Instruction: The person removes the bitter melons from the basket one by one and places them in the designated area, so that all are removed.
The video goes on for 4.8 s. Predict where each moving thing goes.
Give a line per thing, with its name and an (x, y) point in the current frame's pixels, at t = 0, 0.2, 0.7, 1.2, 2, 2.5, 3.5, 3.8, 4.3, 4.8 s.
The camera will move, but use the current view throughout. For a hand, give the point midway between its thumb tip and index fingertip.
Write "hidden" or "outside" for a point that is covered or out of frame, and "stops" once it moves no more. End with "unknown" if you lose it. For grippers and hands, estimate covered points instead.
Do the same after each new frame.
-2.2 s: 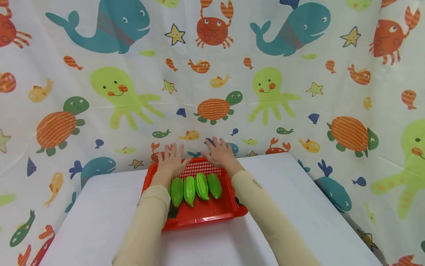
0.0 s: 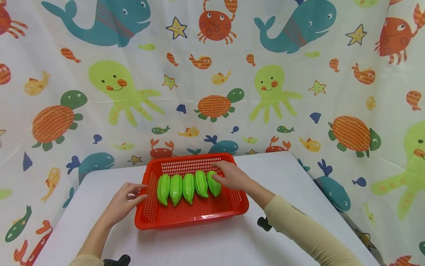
right hand: (207, 172) (207, 172) (203, 171) (196, 172) (179, 168) (164, 164) (153, 161) (153, 164) (155, 165) (155, 173)

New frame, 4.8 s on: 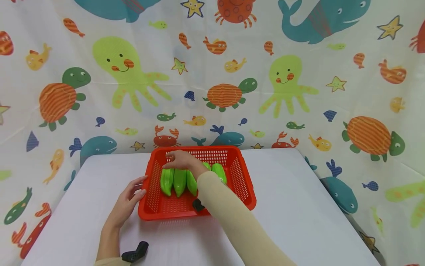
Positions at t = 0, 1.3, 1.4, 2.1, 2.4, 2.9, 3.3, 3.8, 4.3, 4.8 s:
right hand: (160, 162) (159, 177) stops

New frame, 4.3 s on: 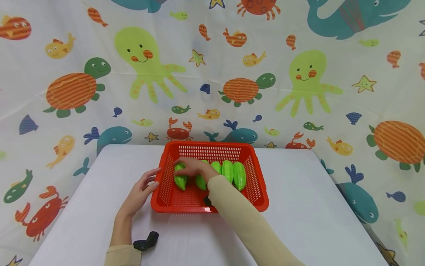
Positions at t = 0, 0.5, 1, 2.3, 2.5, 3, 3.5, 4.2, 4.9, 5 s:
green bitter melon: (181, 177) (180, 176) (180, 176) (184, 150) (189, 144) (209, 134) (232, 131) (257, 137) (268, 151) (268, 154)
left hand: (155, 176) (155, 176) (155, 176) (154, 167) (154, 167) (154, 166) (154, 167) (154, 168) (155, 173) (155, 173)
right hand: (170, 170) (170, 171) (170, 171) (174, 144) (180, 138) (200, 126) (225, 121) (253, 127) (262, 142) (263, 144)

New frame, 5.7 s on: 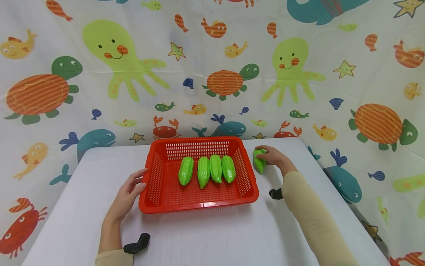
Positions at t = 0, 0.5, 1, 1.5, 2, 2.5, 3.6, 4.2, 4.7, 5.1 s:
right hand: (253, 153) (252, 155) (251, 155) (251, 153) (256, 143) (255, 127) (239, 116) unknown

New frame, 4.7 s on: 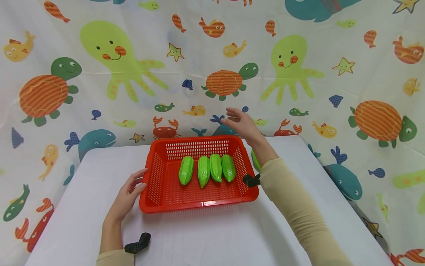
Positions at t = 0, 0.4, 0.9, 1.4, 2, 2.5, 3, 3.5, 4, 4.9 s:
right hand: (220, 114) (214, 116) (206, 121) (199, 129) (190, 139) (186, 146) (183, 149) (181, 152) (180, 159) (176, 170)

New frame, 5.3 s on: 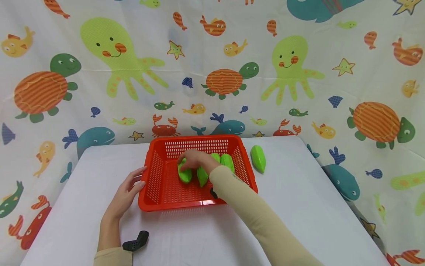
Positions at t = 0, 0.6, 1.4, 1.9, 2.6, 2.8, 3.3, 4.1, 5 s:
green bitter melon: (185, 171) (185, 171) (186, 163) (189, 150) (202, 141) (208, 140) (234, 135) (270, 142) (274, 156)
right hand: (175, 168) (173, 169) (173, 161) (176, 147) (192, 135) (197, 135) (225, 127) (264, 135) (268, 150)

